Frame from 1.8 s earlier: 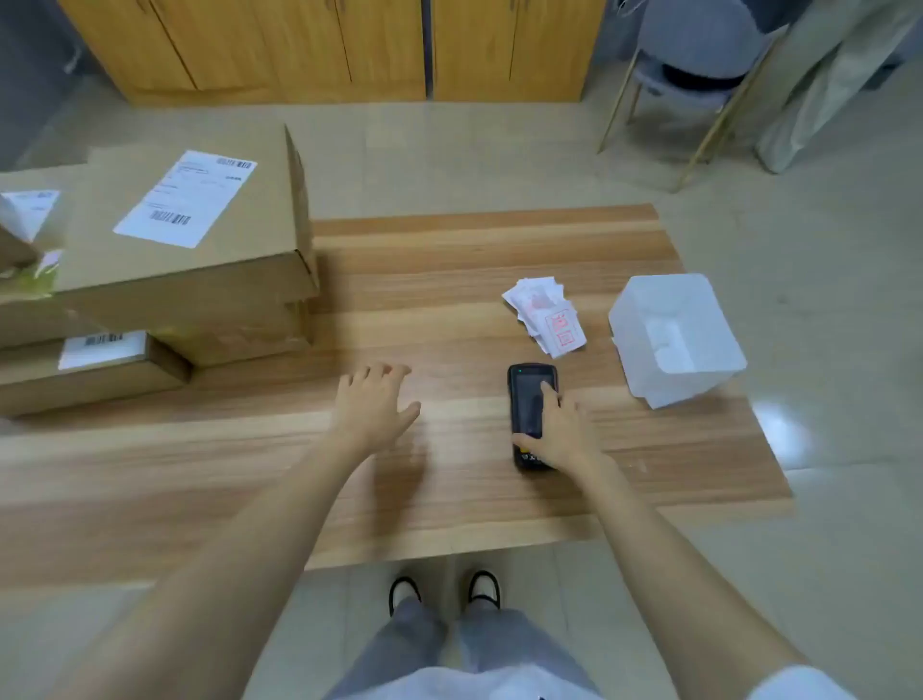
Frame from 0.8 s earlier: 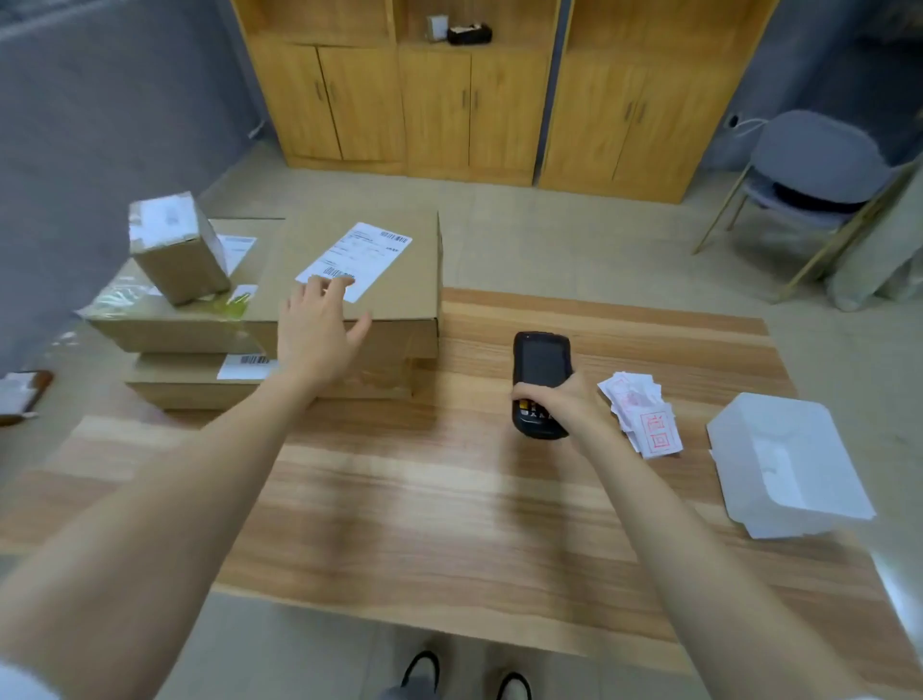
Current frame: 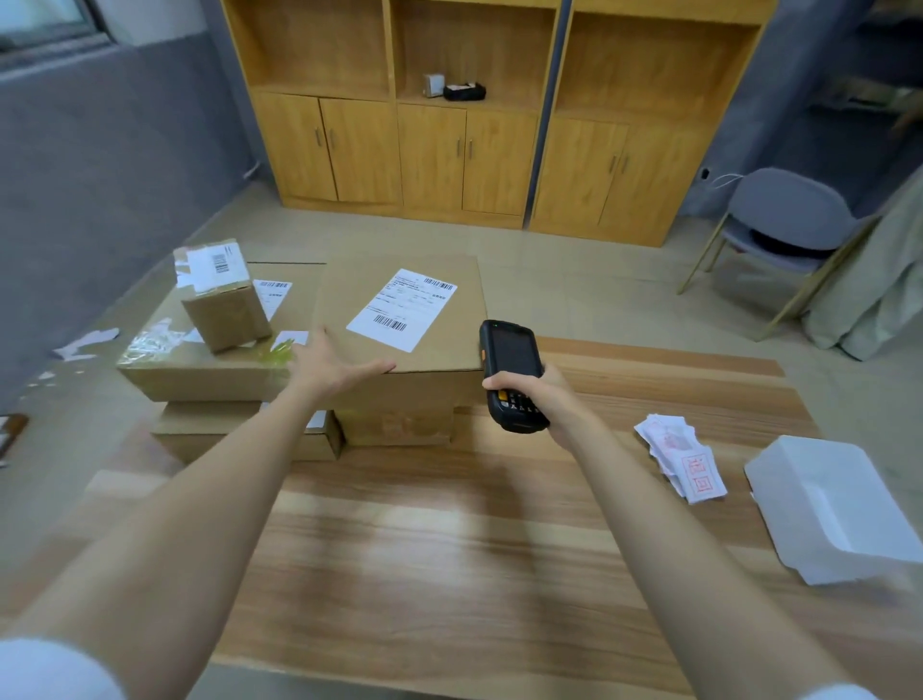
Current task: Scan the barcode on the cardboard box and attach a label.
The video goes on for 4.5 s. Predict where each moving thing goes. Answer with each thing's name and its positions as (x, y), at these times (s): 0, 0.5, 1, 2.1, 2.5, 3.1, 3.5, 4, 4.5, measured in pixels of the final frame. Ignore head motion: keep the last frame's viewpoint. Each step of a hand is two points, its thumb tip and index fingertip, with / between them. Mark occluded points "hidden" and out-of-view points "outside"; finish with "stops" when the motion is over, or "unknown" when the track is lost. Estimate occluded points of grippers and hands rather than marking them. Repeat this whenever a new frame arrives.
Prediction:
black handheld barcode scanner: (513, 374) (540, 370) (713, 481) (642, 514) (621, 533) (613, 566) (658, 558) (720, 582) (686, 586)
flat square cardboard box: (401, 325) (435, 311) (579, 397) (560, 452) (577, 447) (573, 449) (568, 446) (556, 449) (556, 448)
left hand: (395, 363)/(325, 320) (432, 350)/(359, 305) (579, 446)/(505, 381) (551, 523)/(494, 441) (556, 533)/(499, 444) (553, 534)/(496, 450) (557, 529)/(495, 445) (546, 511)/(484, 434) (542, 509)/(483, 433)
right hand: (483, 383)/(504, 369) (508, 377)/(528, 358) (673, 482)/(685, 456) (608, 521)/(598, 500) (592, 547)/(583, 525) (578, 578)/(575, 543) (612, 572)/(641, 527) (686, 607)/(716, 556) (667, 630)/(682, 570)

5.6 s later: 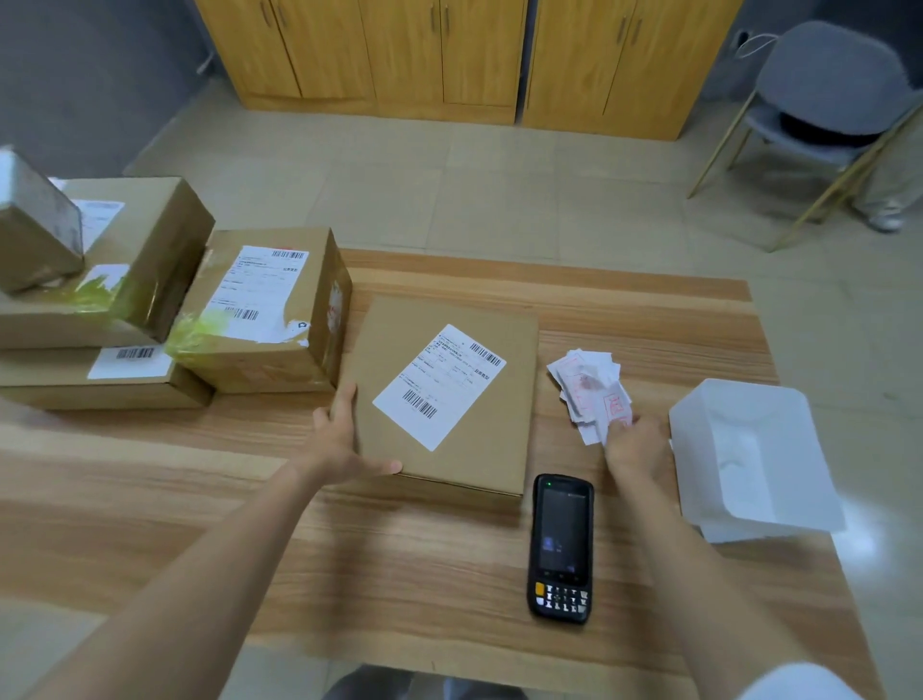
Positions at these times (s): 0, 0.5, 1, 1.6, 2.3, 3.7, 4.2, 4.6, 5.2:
white sticker label with red characters: (611, 410) (505, 382) (416, 412) (393, 453) (450, 454) (468, 482) (398, 380) (440, 386) (502, 434)
white sticker backing paper: hidden hidden hidden hidden hidden hidden (583, 440) (564, 511) (537, 472)
left hand: (400, 467)/(348, 380) (426, 391)/(388, 350) (403, 389)/(409, 389) (413, 441)/(423, 438) (419, 459)/(431, 439) (460, 445)/(495, 448) (371, 357)/(400, 339) (415, 410)/(450, 358) (515, 468)/(487, 425)
right hand: (627, 421)/(637, 421) (527, 378)/(512, 385) (420, 444)/(447, 411) (373, 475)/(389, 467) (433, 464)/(458, 446) (474, 452)/(484, 439) (597, 470)/(584, 465) (560, 472)/(543, 488) (511, 428)/(513, 439)

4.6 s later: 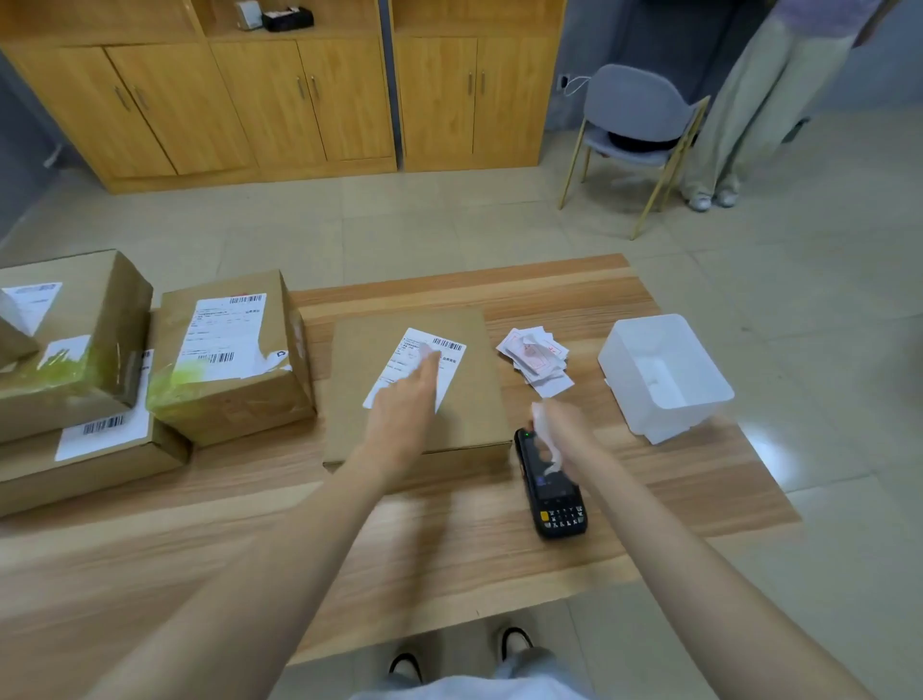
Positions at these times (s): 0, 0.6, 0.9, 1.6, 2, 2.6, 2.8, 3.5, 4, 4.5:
white sticker label with red characters: (427, 361) (483, 390) (468, 399) (472, 410) (474, 411) (485, 403) stops
white sticker backing paper: (547, 437) (516, 419) (514, 429) (519, 443) (543, 438) (560, 430) (564, 435) (655, 365) (663, 384) (663, 384)
left hand: (410, 388)/(427, 340) (501, 413)/(469, 387) (447, 409)/(448, 391) (449, 412)/(444, 398) (524, 445)/(484, 392) (536, 423)/(465, 382) (537, 425)/(480, 381) (643, 347)/(650, 347) (648, 367)/(634, 358) (466, 379)/(436, 360)
right hand: (535, 405)/(527, 418) (487, 387)/(492, 394) (488, 396)/(488, 402) (483, 400)/(510, 407) (520, 380)/(522, 405) (541, 371)/(548, 402) (544, 376)/(551, 407) (671, 319)/(660, 334) (702, 385)/(694, 371) (530, 381)/(536, 360)

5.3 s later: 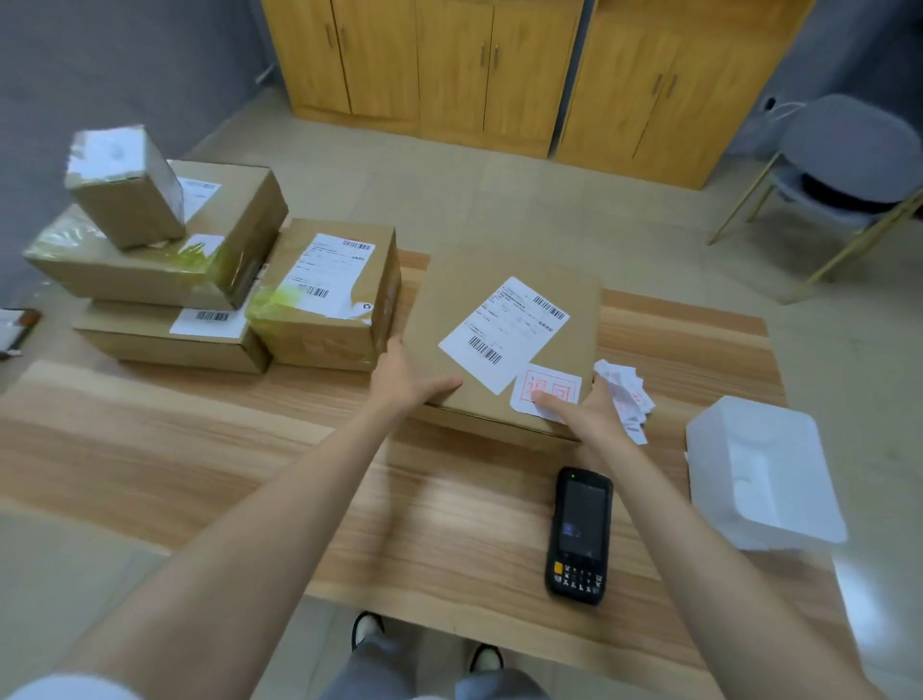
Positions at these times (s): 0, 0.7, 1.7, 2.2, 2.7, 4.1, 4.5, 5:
flat square cardboard box: (502, 343) (252, 282) outside outside outside outside outside outside
white sticker label with red characters: (547, 393) (326, 341) outside outside outside outside outside outside
left hand: (462, 379)/(408, 338) (205, 361)/(99, 330) outside outside outside outside outside outside
right hand: (532, 395)/(563, 376) (313, 347)/(355, 297) outside outside outside outside outside outside

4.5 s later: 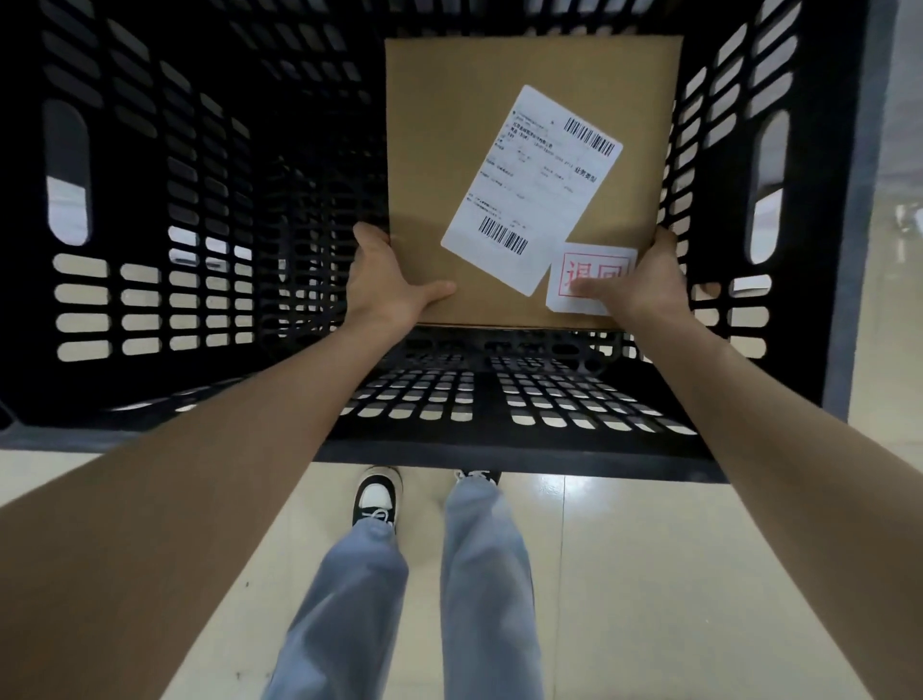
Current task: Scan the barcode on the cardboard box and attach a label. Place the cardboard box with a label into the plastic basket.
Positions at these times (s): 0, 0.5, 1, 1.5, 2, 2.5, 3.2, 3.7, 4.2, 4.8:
flat square cardboard box: (526, 183) (522, 205) (507, 217) (507, 217) hidden hidden hidden hidden hidden hidden
left hand: (453, 281)/(391, 240) (456, 289)/(406, 230) (466, 365)/(392, 198) unknown
right hand: (569, 285)/(637, 233) (560, 290)/(616, 219) (574, 388)/(712, 218) unknown

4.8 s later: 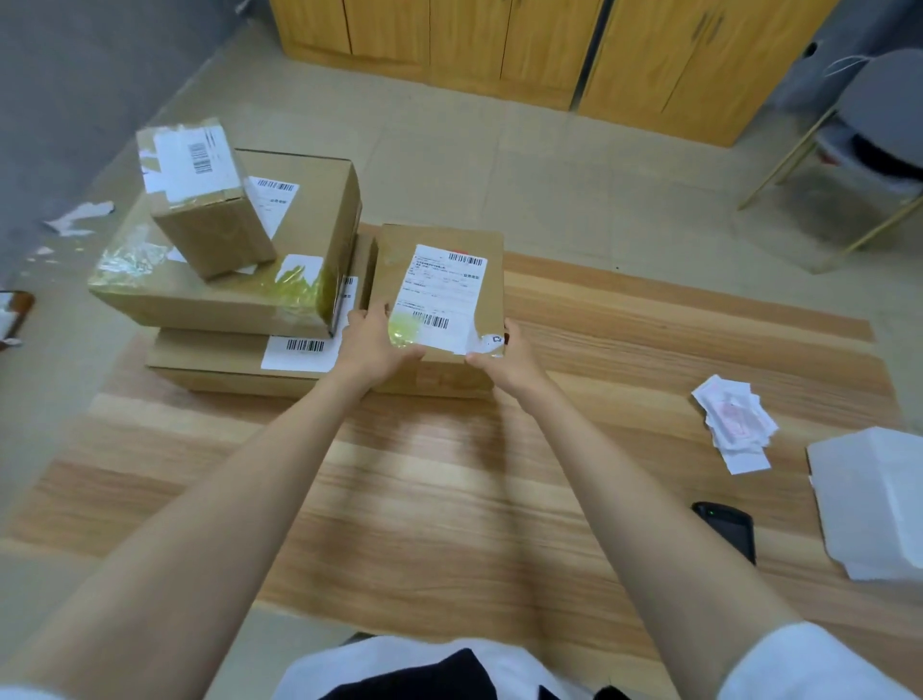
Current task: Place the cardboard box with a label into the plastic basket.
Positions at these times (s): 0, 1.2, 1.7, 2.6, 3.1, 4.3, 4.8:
black handheld barcode scanner: (730, 537) (716, 568) (699, 551) (716, 521) (669, 555) (681, 580) (677, 591)
cardboard box with yellow-green tape: (438, 303) (595, 434) (595, 430) (601, 443) (616, 425) (618, 431) (614, 417)
left hand: (428, 351)/(389, 302) (587, 491)/(540, 420) (590, 493)/(545, 423) (594, 528)/(554, 437) (593, 509)/(547, 433) (599, 522)/(544, 443) (590, 512)/(545, 438)
right hand: (466, 357)/(494, 320) (709, 549)/(747, 531) (678, 595)/(716, 587) (724, 583)/(714, 554) (678, 620)/(664, 589) (691, 650)/(680, 630) (687, 662)/(680, 637)

